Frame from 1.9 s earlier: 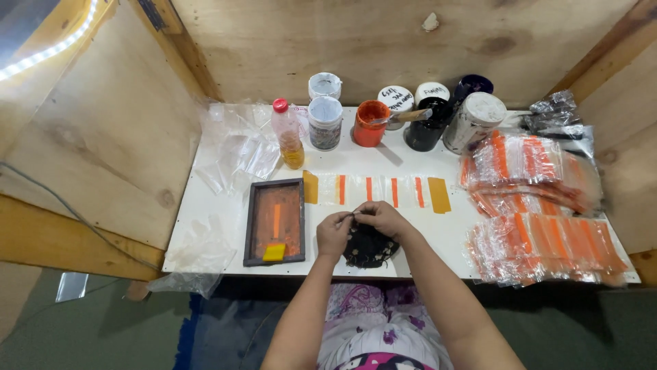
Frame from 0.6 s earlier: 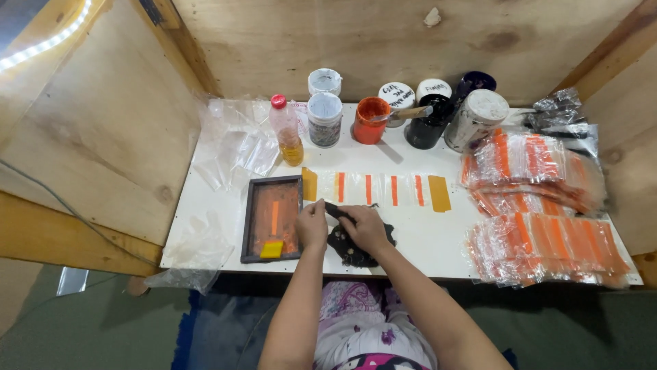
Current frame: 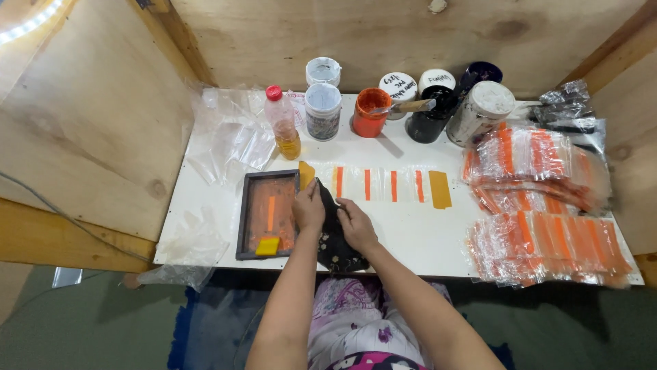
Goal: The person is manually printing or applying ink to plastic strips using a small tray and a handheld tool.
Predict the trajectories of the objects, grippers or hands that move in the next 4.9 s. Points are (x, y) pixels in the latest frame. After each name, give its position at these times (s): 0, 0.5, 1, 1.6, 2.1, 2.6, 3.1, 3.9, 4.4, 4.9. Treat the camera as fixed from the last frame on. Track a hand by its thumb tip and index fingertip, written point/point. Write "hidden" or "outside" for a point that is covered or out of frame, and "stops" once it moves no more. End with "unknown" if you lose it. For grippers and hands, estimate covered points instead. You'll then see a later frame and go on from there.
black floral cloth: (335, 238) (332, 243) (327, 244) (328, 245) (329, 246) (328, 244) (330, 243) (335, 254) (335, 257) (345, 257)
left hand: (317, 187)/(314, 179) (319, 186)/(319, 171) (327, 199)/(330, 200) (325, 198)/(331, 197) (326, 193)/(332, 192) (324, 187)/(330, 185) (326, 173)/(334, 169) (326, 204)/(333, 190) (327, 208)/(332, 199) (337, 210)/(343, 203)
right hand: (340, 208)/(336, 199) (339, 207)/(333, 205) (331, 216)/(332, 205) (328, 218)/(332, 208) (330, 218)/(330, 203) (332, 217)/(330, 201) (333, 215)/(331, 199) (333, 219)/(336, 217) (335, 217)/(339, 219) (353, 211)/(348, 200)

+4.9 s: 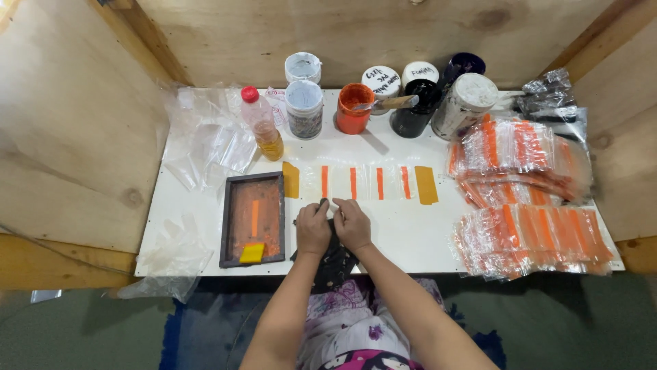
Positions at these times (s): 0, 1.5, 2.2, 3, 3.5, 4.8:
black floral cloth: (333, 259) (389, 248) (384, 258) (382, 258) (374, 256) (414, 263)
left hand: (322, 212)/(328, 203) (378, 226)/(368, 200) (386, 225)/(370, 199) (376, 220)/(362, 196) (363, 216)/(357, 204) (416, 230)/(400, 203)
right hand: (339, 211)/(333, 200) (410, 182)/(405, 164) (377, 190)/(363, 181) (358, 211)/(347, 190) (345, 178)/(328, 168) (409, 204)/(389, 199)

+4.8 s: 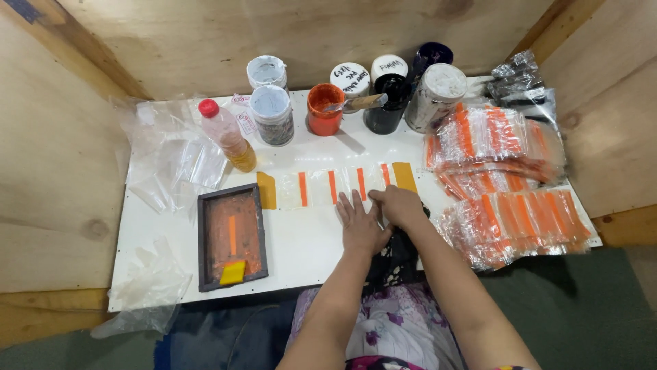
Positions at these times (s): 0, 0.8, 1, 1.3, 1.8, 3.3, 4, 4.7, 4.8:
black floral cloth: (395, 259) (393, 260) (392, 257) (393, 254) (376, 251) (354, 257) stops
left hand: (394, 227)/(376, 200) (394, 224)/(377, 199) (395, 221)/(378, 197) (389, 222)/(379, 195) (367, 206)/(367, 196) (338, 196)/(350, 188) (343, 190)/(350, 188) (341, 172)/(346, 171) (340, 171)/(341, 168)
right hand: (385, 200)/(365, 197) (379, 183)/(361, 172) (381, 177)/(365, 166) (388, 175)/(380, 152) (370, 201)/(362, 202) (358, 211)/(354, 198) stops

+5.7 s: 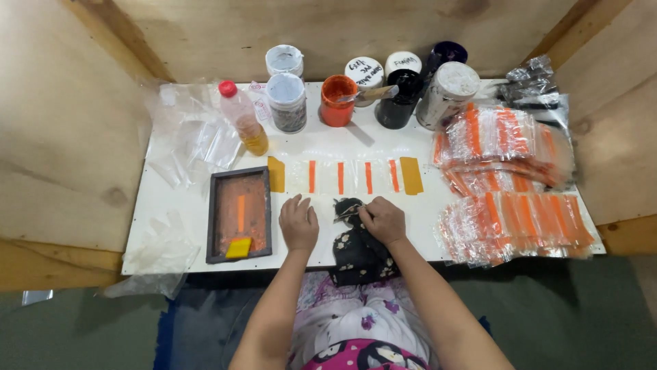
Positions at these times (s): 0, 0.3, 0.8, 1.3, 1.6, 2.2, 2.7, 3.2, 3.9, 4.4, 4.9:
black floral cloth: (361, 247) (363, 245) (367, 238) (367, 238) (367, 238) (367, 238) (367, 238) (367, 238) (367, 238) (367, 238) (377, 247)
plastic strip with orange stripes: (347, 177) (347, 177) (347, 176) (345, 175) (344, 172) (355, 164) (424, 152) (557, 176) (534, 225) (526, 228) hidden
left hand: (310, 209)/(309, 202) (306, 204)/(299, 193) (284, 170)/(288, 158) (286, 157)/(289, 152) (286, 154)/(288, 154) (292, 151)/(294, 154) (359, 144)/(362, 146) (496, 181)/(495, 186) (478, 218)/(474, 221) (467, 239)/(458, 234) (393, 223)/(387, 205)
right hand: (360, 207)/(369, 216) (371, 196)/(370, 205) (406, 166)/(407, 158) (398, 161)/(396, 155) (395, 159)/(394, 159) (413, 150)/(409, 148) (492, 160)/(488, 155) (635, 200)/(634, 198) (599, 227)/(602, 225) (594, 228)/(608, 227) (409, 200)/(408, 193)

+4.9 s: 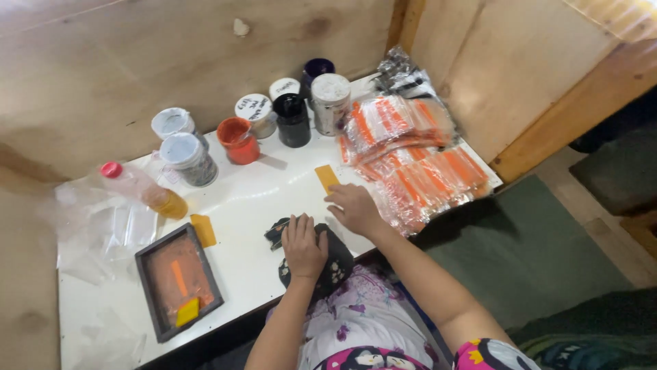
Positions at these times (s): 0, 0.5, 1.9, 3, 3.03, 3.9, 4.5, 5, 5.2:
black floral cloth: (318, 259) (306, 260) (266, 244) (299, 210) (301, 211) (311, 259) (281, 250) (301, 216) (294, 226)
left hand: (323, 232)/(312, 218) (309, 252)/(293, 232) (271, 247)/(248, 235) (306, 216)/(283, 200) (308, 216)/(285, 200) (306, 244)/(294, 226) (271, 246)/(267, 246) (284, 234)/(286, 237) (279, 234)/(264, 227)
right hand: (328, 206)/(325, 200) (304, 237)/(299, 226) (234, 214)/(235, 194) (279, 175)/(289, 155) (282, 175)/(293, 155) (300, 239)/(306, 247) (307, 200)/(283, 211) (302, 223)/(312, 224) (299, 233)/(301, 222)

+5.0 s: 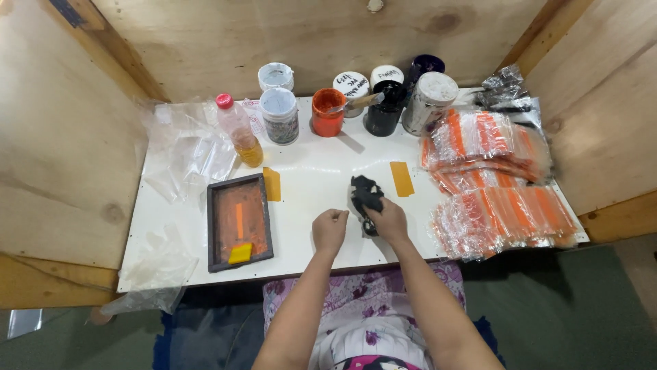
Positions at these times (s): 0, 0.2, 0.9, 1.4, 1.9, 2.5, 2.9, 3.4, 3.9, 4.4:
black floral cloth: (366, 200) (357, 208) (279, 217) (287, 220) (281, 220) stops
clear unprinted plastic strip: hidden hidden (208, 162) (206, 158) (301, 181) (380, 188) (389, 185) (363, 174) (372, 174) (378, 171)
left hand: (345, 211)/(344, 215) (344, 209)/(330, 199) (263, 207)/(249, 199) (220, 185)/(208, 185) (327, 194)/(317, 177) (345, 205)/(334, 184) (361, 215)/(350, 199) (356, 187)/(376, 189) (312, 181)/(295, 179) (364, 196)/(355, 177)
right hand: (365, 207)/(373, 211) (359, 215)/(364, 206) (284, 226)/(276, 209) (268, 207)/(269, 189) (337, 185)/(338, 181) (401, 180)/(404, 178) (415, 177)/(420, 172) (371, 164)/(373, 158) (398, 173)/(402, 167) (408, 185)/(429, 165)

